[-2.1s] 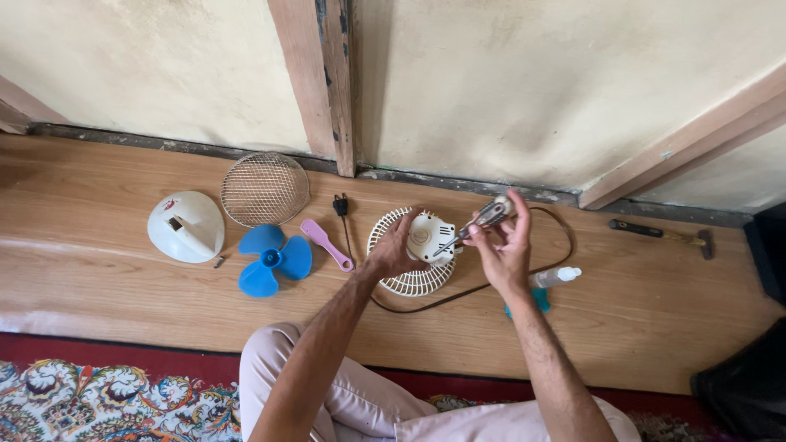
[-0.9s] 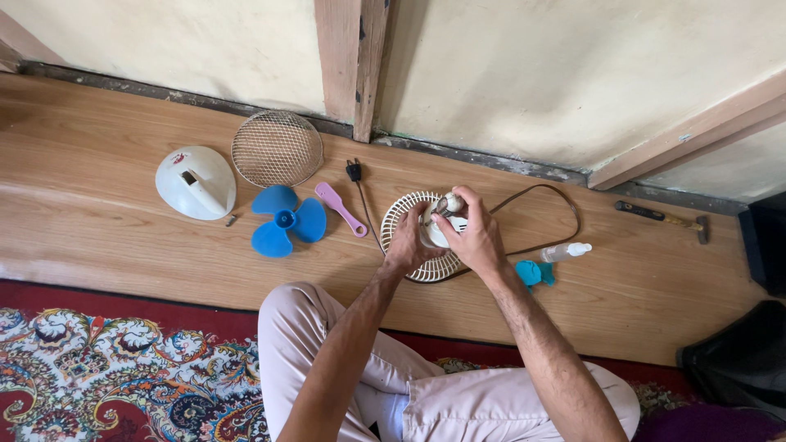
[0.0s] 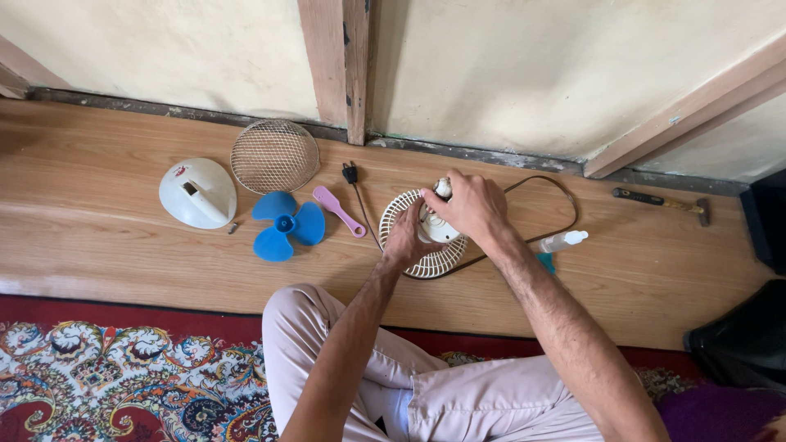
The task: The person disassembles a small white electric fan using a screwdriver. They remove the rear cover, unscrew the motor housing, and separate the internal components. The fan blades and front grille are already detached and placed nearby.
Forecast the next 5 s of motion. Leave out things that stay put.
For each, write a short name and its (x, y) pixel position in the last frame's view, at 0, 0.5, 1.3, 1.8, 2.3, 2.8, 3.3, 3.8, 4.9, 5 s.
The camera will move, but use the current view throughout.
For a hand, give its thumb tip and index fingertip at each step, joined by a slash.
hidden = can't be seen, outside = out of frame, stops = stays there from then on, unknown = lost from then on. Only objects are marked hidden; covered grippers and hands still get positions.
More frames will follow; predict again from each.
white fan motor housing with rear grille: (425, 233) (425, 233) (424, 232) (432, 240) (431, 241) (433, 239) stops
left hand: (445, 253)/(420, 196) (444, 254)/(421, 197) (447, 230)/(426, 192) (447, 209)/(441, 189) (452, 209)/(434, 180) (440, 200)/(430, 183) (448, 210)/(439, 171) (445, 212)/(445, 156) (447, 203)/(442, 160) (445, 200)/(438, 167)
right hand: (427, 194)/(452, 188) (440, 212)/(435, 189) (438, 211)/(433, 192) (447, 206)/(433, 181) (447, 202)/(448, 193) (445, 208)/(432, 192) (443, 199)/(432, 191) (447, 196)/(439, 206) (455, 192)/(429, 187) (447, 196)/(432, 175)

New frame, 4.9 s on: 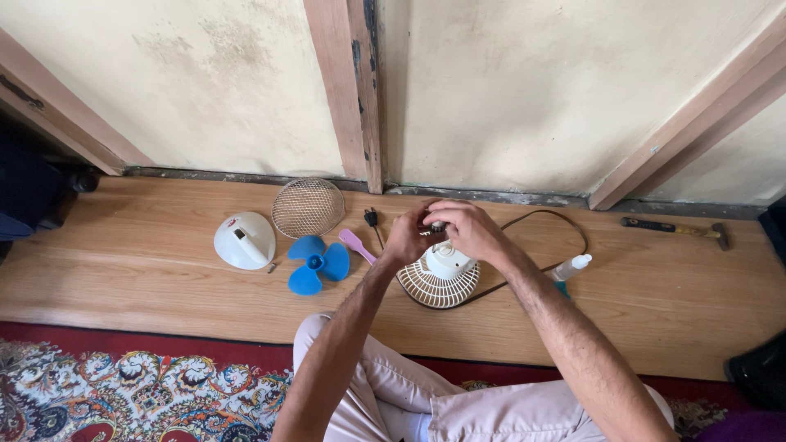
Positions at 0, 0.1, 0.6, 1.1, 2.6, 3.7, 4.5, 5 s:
left hand: (444, 237)/(437, 201) (443, 235)/(435, 208) (446, 223)/(433, 213) (450, 238)/(431, 201) (440, 237)/(441, 213) (440, 240)/(438, 216) (440, 240)/(434, 223) (436, 245)/(430, 237)
right hand: (451, 228)/(427, 225) (443, 231)/(428, 213) (425, 225)/(436, 212) (435, 222)/(430, 206) (434, 228)/(434, 207) (430, 227)/(431, 202) (433, 233)/(428, 213) (426, 241)/(431, 216)

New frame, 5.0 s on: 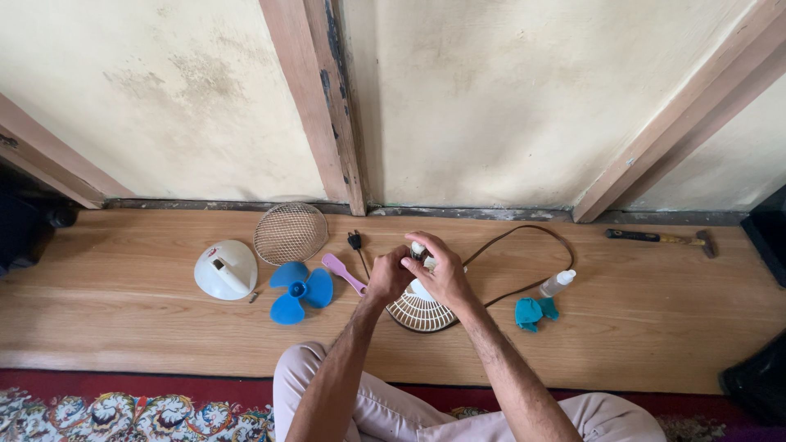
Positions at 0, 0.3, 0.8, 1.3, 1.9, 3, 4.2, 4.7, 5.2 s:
screwdriver: (416, 253) (421, 254) (413, 251) (410, 245) (407, 251) (407, 249) (468, 247) (504, 271) (497, 287)
left hand: (418, 267)/(411, 259) (422, 266)/(412, 254) (416, 271)/(411, 255) (419, 269)/(415, 242) (420, 267)/(412, 244) (416, 266)/(416, 251) (443, 312)/(419, 246) (453, 307)/(433, 249) (449, 301)/(440, 257)
right hand: (404, 265)/(409, 240) (405, 261)/(410, 237) (405, 260)/(406, 235) (409, 251)/(408, 225) (402, 257)/(399, 232) (411, 253)/(401, 227) (470, 243)/(479, 228) (513, 261)/(517, 254) (502, 278)/(506, 268)

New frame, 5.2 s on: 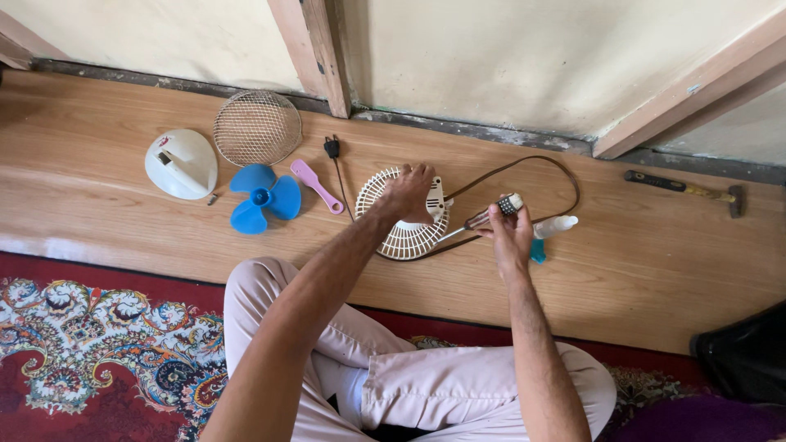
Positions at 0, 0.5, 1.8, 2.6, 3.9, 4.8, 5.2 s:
screwdriver: (486, 216) (500, 206) (455, 188) (442, 190) (440, 198) (437, 193) (438, 188)
left hand: (431, 224)/(430, 174) (419, 230)/(434, 183) (435, 213)/(436, 208) (434, 215)/(440, 205) (434, 211)/(434, 207) stops
right hand: (493, 208)/(502, 197) (503, 200)/(536, 179) (444, 187)/(469, 166) (429, 192)/(452, 181) (444, 213)/(426, 192) (451, 201)/(439, 206) (428, 187)/(468, 204)

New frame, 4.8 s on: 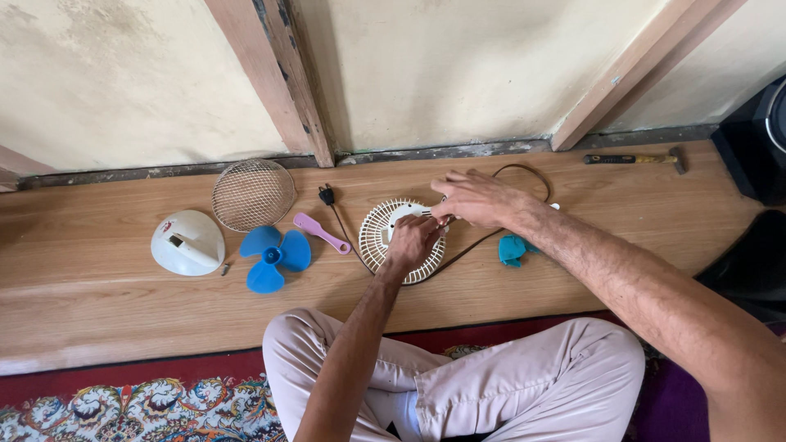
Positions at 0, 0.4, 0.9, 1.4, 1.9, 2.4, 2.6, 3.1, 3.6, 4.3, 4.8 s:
right hand: (459, 218)/(449, 225) (437, 210)/(475, 216) (459, 206)/(446, 201) (457, 217)/(466, 206) (445, 214)/(467, 201) (449, 227)/(440, 197) (438, 218)/(456, 196) (438, 220)/(460, 197) (439, 226)/(433, 189) (468, 216)/(449, 219) (470, 212)/(444, 213)

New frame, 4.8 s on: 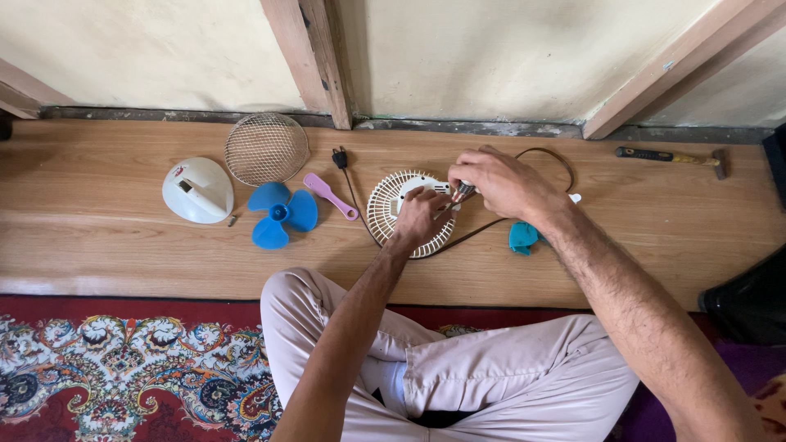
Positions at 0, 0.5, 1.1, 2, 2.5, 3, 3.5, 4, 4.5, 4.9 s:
screwdriver: (461, 194) (456, 188) (463, 180) (466, 192) (466, 187) (467, 186) (467, 191) (468, 176) (463, 186) (466, 190)
left hand: (454, 213)/(452, 204) (452, 210)/(449, 206) (453, 209)/(451, 203) (468, 204)/(467, 188) (482, 209)/(475, 167) (464, 198)/(458, 174) (468, 211)/(467, 195) (469, 197)/(465, 179) (473, 207)/(466, 174) (462, 203)/(463, 190)
right hand: (483, 191)/(456, 190) (459, 194)/(457, 180) (455, 189)/(488, 165) (478, 187)/(475, 195) (465, 192)/(466, 181) (465, 199)/(462, 178) (483, 189)/(458, 186) (464, 176)/(463, 162) (469, 191)/(453, 176) (485, 175)/(457, 180)

